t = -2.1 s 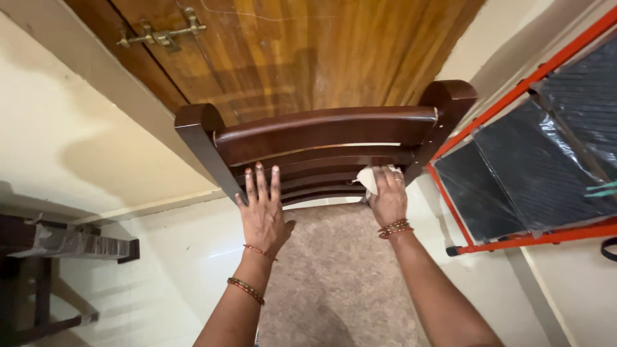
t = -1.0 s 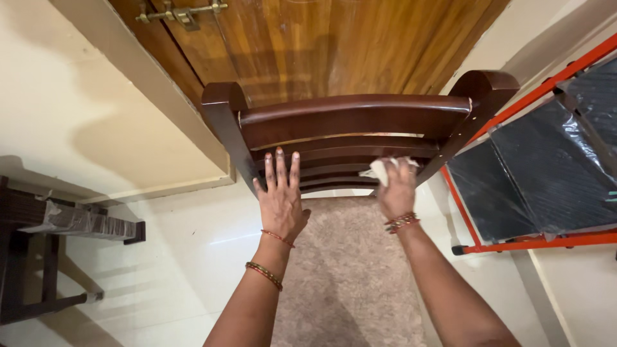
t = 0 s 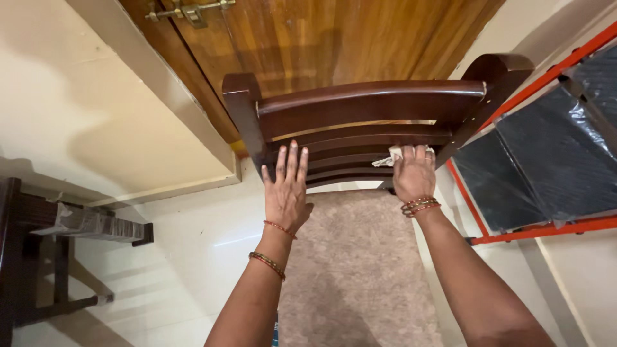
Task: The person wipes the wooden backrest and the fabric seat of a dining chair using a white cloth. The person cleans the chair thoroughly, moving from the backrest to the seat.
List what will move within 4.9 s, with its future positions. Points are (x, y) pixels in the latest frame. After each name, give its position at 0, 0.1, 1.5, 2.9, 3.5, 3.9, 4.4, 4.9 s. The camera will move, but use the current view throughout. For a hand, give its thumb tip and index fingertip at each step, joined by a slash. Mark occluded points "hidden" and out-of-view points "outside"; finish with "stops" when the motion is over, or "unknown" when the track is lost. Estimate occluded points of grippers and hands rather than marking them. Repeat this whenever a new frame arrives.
white cleaning cloth: (399, 155) (388, 157) (330, 164) (286, 168) (282, 185) (301, 170) (397, 164) (389, 194)
left hand: (312, 205)/(303, 149) (309, 204)/(303, 153) (293, 210)/(292, 171) (297, 241)/(270, 196) (284, 238)/(262, 203) (288, 226)/(278, 192) (295, 204)/(297, 172) (303, 212)/(296, 172)
right hand: (397, 158)/(403, 149) (385, 160)/(392, 150) (332, 171)/(330, 164) (287, 179)/(279, 162) (286, 195)/(275, 187) (295, 179)/(290, 165) (399, 168)/(401, 156) (399, 188)/(401, 180)

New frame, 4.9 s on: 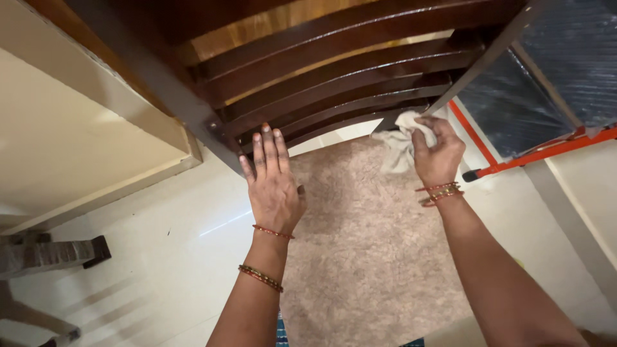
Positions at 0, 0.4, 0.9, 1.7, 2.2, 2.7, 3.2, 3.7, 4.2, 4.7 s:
white cleaning cloth: (405, 141) (395, 107) (368, 115) (322, 128) (312, 133) (267, 172) (276, 144) (405, 109) (440, 111) (401, 134)
left hand: (296, 187)/(275, 132) (292, 187)/(276, 131) (292, 194)/(279, 133) (332, 220)/(277, 146) (311, 259)/(271, 209) (307, 257)/(264, 216) (303, 256)/(271, 211) (343, 210)/(313, 158) (366, 158)/(358, 104) (367, 156)/(358, 103)
right hand: (416, 130)/(418, 118) (387, 119)/(387, 103) (272, 169)/(267, 143) (320, 142)/(315, 126) (309, 141)/(297, 135) (277, 185)/(255, 176) (286, 154)/(267, 143) (408, 110)/(404, 97) (444, 119)/(443, 100) (408, 138)/(405, 127)

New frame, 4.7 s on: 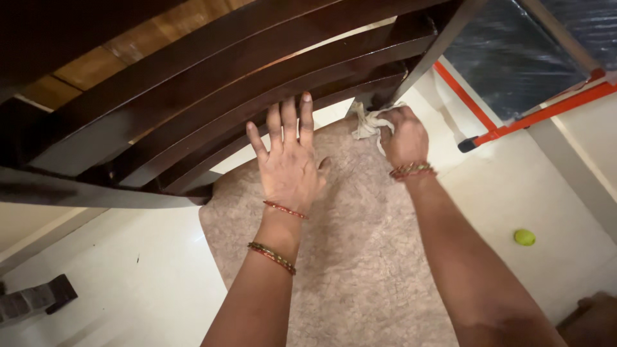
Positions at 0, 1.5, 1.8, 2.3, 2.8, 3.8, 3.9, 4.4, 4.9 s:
white cleaning cloth: (375, 123) (373, 198) (328, 264) (344, 266) (389, 246) (367, 203) (361, 203) (351, 211) (322, 262)
left hand: (330, 162)/(303, 96) (334, 314)/(261, 262) (332, 312)/(263, 262) (330, 296)/(269, 260) (327, 298)/(268, 262) (314, 276)/(265, 240) (312, 273)/(262, 236) (305, 259)/(259, 227) (297, 269)/(259, 245)
right hand: (384, 128)/(379, 114) (369, 218)/(373, 187) (346, 270)/(321, 256) (350, 277)/(335, 267) (389, 265)/(389, 236) (369, 208)/(374, 190) (364, 210)/(363, 192) (358, 215)/(344, 197) (323, 268)/(309, 258)

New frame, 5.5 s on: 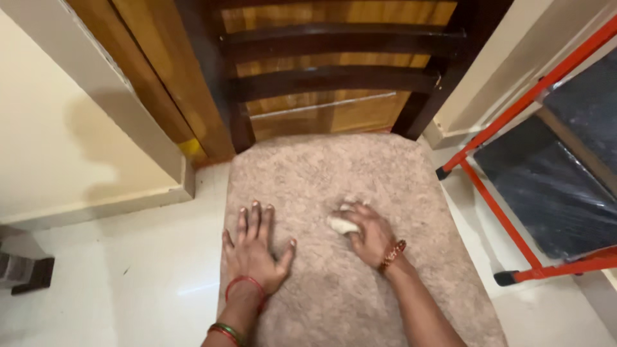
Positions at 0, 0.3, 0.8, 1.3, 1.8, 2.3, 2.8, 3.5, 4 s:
white cleaning cloth: (344, 222) (385, 168) (372, 143) (341, 222) (341, 216) (340, 224) stops
left hand: (295, 240)/(270, 201) (295, 228)/(285, 193) (296, 220)/(287, 184) (300, 223)/(291, 190) (361, 254)/(323, 220) (348, 298)/(388, 304) (274, 281)/(222, 233) (261, 219)/(260, 207) (277, 202)/(275, 188)
right hand: (355, 227)/(338, 207) (383, 175)/(389, 155) (380, 147)/(370, 131) (351, 234)/(337, 214) (328, 224)/(341, 189) (322, 203)/(366, 166) (286, 307)/(264, 268) outside outside/(222, 344)

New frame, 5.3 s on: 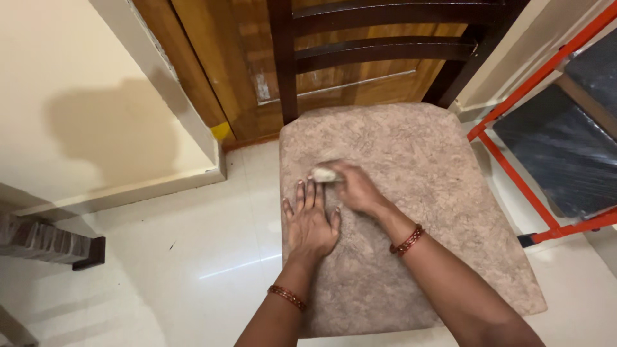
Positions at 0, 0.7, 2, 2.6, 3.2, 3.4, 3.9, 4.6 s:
white cleaning cloth: (327, 174) (344, 111) (426, 118) (440, 165) (339, 200) (387, 200) (395, 194) (472, 172)
left hand: (336, 210)/(317, 180) (334, 210)/(313, 179) (333, 209)/(307, 179) stops
right hand: (340, 188)/(318, 169) (347, 123)/(347, 101) (411, 127)/(433, 111) (450, 171)/(439, 159) (348, 217)/(331, 191) (398, 200)/(386, 194) (407, 208)/(400, 195) (486, 184)/(488, 167)

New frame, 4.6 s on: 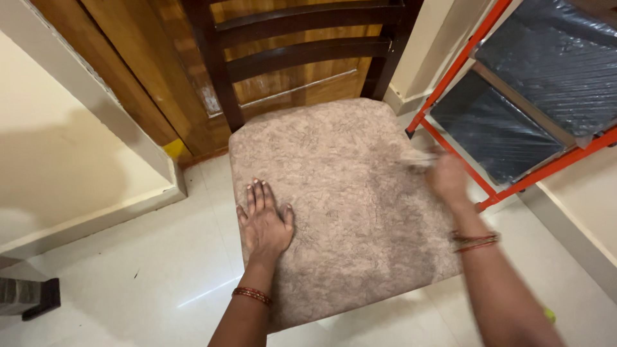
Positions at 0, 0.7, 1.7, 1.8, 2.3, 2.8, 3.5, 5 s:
white cleaning cloth: (417, 159) (448, 179) (342, 203) (317, 197) (307, 206) (230, 227) (285, 240) (344, 249)
left hand: (288, 206)/(261, 182) (288, 208)/(262, 185) (348, 229)/(349, 211) (311, 216)/(314, 204) (349, 248)/(321, 214) (230, 236)/(231, 227) (277, 227)/(266, 215) (276, 224)/(277, 213)
right hand: (428, 168)/(429, 152) (456, 185)/(450, 158) (380, 189)/(376, 184) (380, 190)/(376, 187) (370, 192)/(369, 188) (368, 196)/(367, 189) (293, 259)/(286, 235) (345, 256)/(338, 256)

